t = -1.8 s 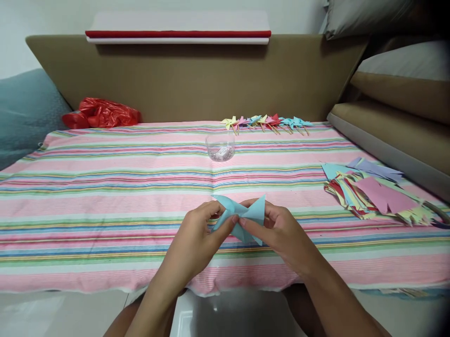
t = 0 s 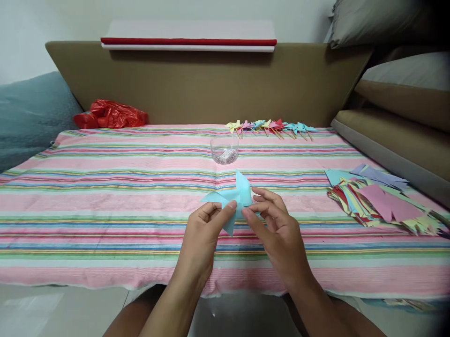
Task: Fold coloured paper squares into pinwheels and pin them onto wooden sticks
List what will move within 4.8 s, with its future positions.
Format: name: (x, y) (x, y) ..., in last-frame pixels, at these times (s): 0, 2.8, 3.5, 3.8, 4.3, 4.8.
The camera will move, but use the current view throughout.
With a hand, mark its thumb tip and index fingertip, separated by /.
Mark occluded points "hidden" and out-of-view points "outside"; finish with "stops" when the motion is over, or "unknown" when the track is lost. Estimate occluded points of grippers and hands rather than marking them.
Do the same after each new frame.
light blue paper pinwheel: (234, 198) (135, 172) (92, 159) (130, 157) (154, 156) (157, 157)
clear plastic box of wooden sticks: hidden hidden (166, 154) (154, 149) stops
left hand: (237, 200)/(231, 218) (139, 172)/(126, 175) (97, 159)/(89, 160) (133, 157)/(130, 162) (155, 155)/(157, 161) (155, 156)/(160, 160)

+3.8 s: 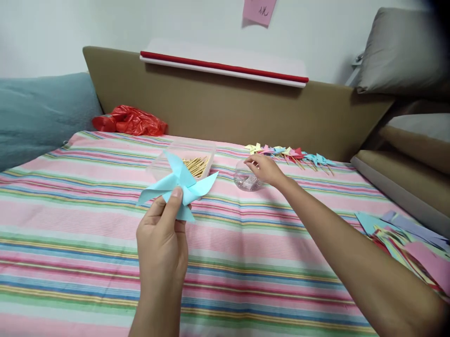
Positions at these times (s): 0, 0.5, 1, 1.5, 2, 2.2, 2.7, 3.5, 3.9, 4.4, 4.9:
light blue paper pinwheel: (179, 187) (196, 183) (201, 185) (201, 185) (221, 187) (246, 192) (285, 207) (278, 209) (284, 214) (284, 215) (286, 218)
small metal pin: hidden hidden hidden hidden hidden hidden (310, 239) (307, 238) (325, 225) (293, 223) (292, 226)
left hand: (184, 188)/(177, 192) (199, 183)/(197, 188) (201, 185)/(202, 188) (201, 185)/(203, 189) (221, 187)/(220, 194) (248, 193)/(244, 199) (288, 208)/(281, 217) (280, 211)/(277, 216) (288, 214)/(282, 228) (290, 217)/(284, 228) (292, 220)/(284, 231)
right hand: (242, 169)/(242, 165) (238, 180)/(239, 178) (236, 181)/(237, 178) (236, 182)/(237, 179) (287, 204)/(287, 209) (311, 229)/(306, 235) (315, 244)/(310, 240) (315, 243)/(306, 246) (330, 225)/(326, 224) (300, 225)/(293, 225) (299, 227)/(294, 230)

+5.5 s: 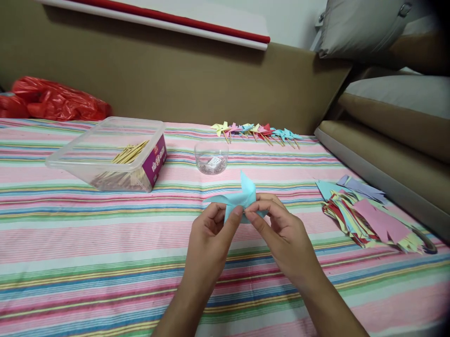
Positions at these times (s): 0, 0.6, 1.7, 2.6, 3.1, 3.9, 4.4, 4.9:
light blue paper pinwheel: (238, 199) (242, 200) (245, 202) (245, 203) (246, 207) (243, 205) (232, 203) (234, 203)
left hand: (244, 206)/(234, 223) (247, 210)/(243, 216) (245, 208)/(245, 212) (247, 208)/(246, 211) (244, 207)/(240, 209) (244, 207)/(246, 209) (236, 207)/(236, 208) (240, 209)/(238, 211)
right hand: (249, 211)/(245, 215) (253, 209)/(251, 211) (250, 206)/(241, 199) (250, 208)/(241, 198) (249, 209)/(247, 214) (251, 207)/(267, 180) (242, 214)/(238, 215) (244, 212)/(244, 217)

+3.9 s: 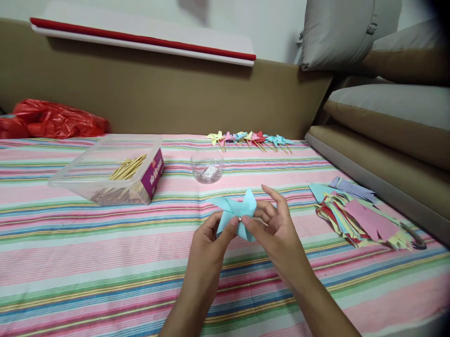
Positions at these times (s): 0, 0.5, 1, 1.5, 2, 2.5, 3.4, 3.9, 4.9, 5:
light blue paper pinwheel: (238, 213) (228, 212) (229, 212) (225, 212) (224, 212) (225, 212) (227, 212) (231, 216) (230, 206) (228, 205)
small metal pin: (240, 219) (232, 219) (235, 218) (232, 222) (234, 220) (233, 220) (239, 218) (245, 225) (227, 207) (225, 207)
left hand: (238, 216)/(241, 218) (232, 215)/(232, 216) (235, 217)/(234, 219) (228, 214)/(227, 214) (232, 214)/(226, 218) (229, 211)/(225, 217) (210, 204)/(204, 198) (211, 210)/(209, 203) (222, 218)/(225, 217) (223, 218)/(225, 220)
right hand: (245, 215)/(260, 188) (238, 222)/(234, 223) (240, 219)/(240, 225) (236, 223)/(238, 221) (238, 221)/(235, 217) (235, 221)/(237, 220) (246, 219)/(241, 220) (255, 227)/(247, 227) (253, 232)/(242, 230) (251, 232)/(241, 231)

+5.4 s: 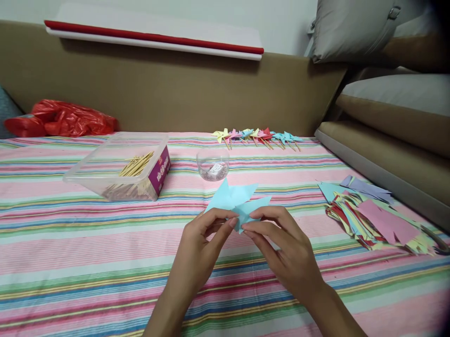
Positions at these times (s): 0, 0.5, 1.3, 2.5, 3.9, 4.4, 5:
light blue paper pinwheel: (236, 203) (238, 203) (238, 204) (243, 204) (239, 211) (238, 215) (238, 223)
small metal pin: hidden hidden hidden (246, 222) (247, 229) (248, 233) (248, 238)
left hand: (237, 220)/(240, 223) (240, 223)/(244, 225) (240, 222)/(246, 221) (243, 227)/(242, 227) (226, 206)/(227, 197) (223, 207)/(232, 201) (232, 217)/(233, 228)
right hand: (256, 230)/(244, 231) (255, 226)/(247, 227) (255, 226)/(248, 229) (256, 226)/(253, 224) (255, 228)/(251, 232) (255, 231)/(250, 236) (255, 238)/(252, 242)

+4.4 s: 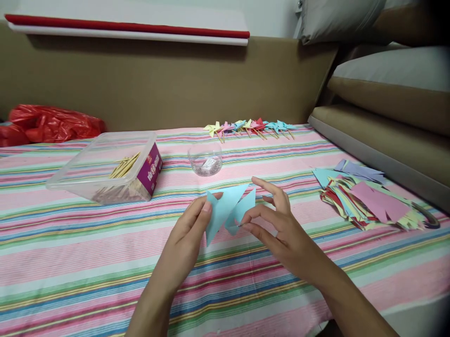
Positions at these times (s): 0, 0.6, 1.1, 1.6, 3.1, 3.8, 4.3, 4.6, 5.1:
light blue paper pinwheel: (229, 209) (230, 217) (232, 217) (230, 214) (234, 214) (236, 211) (231, 226) (230, 232) (228, 237)
left hand: (213, 202)/(223, 195) (223, 211)/(226, 222) (218, 218)/(227, 219) (224, 219)/(220, 227) (230, 226)/(227, 235) (230, 227)/(231, 232) (222, 212)/(228, 204) (232, 219)/(238, 214) (229, 224)/(237, 237)
right hand: (247, 223)/(243, 228) (247, 229)/(245, 234) (253, 225)/(248, 231) (248, 226)/(242, 232) (242, 228)/(242, 228) (245, 226)/(244, 231) (243, 232)/(241, 239) (243, 237)/(243, 245) (244, 245)/(242, 250)

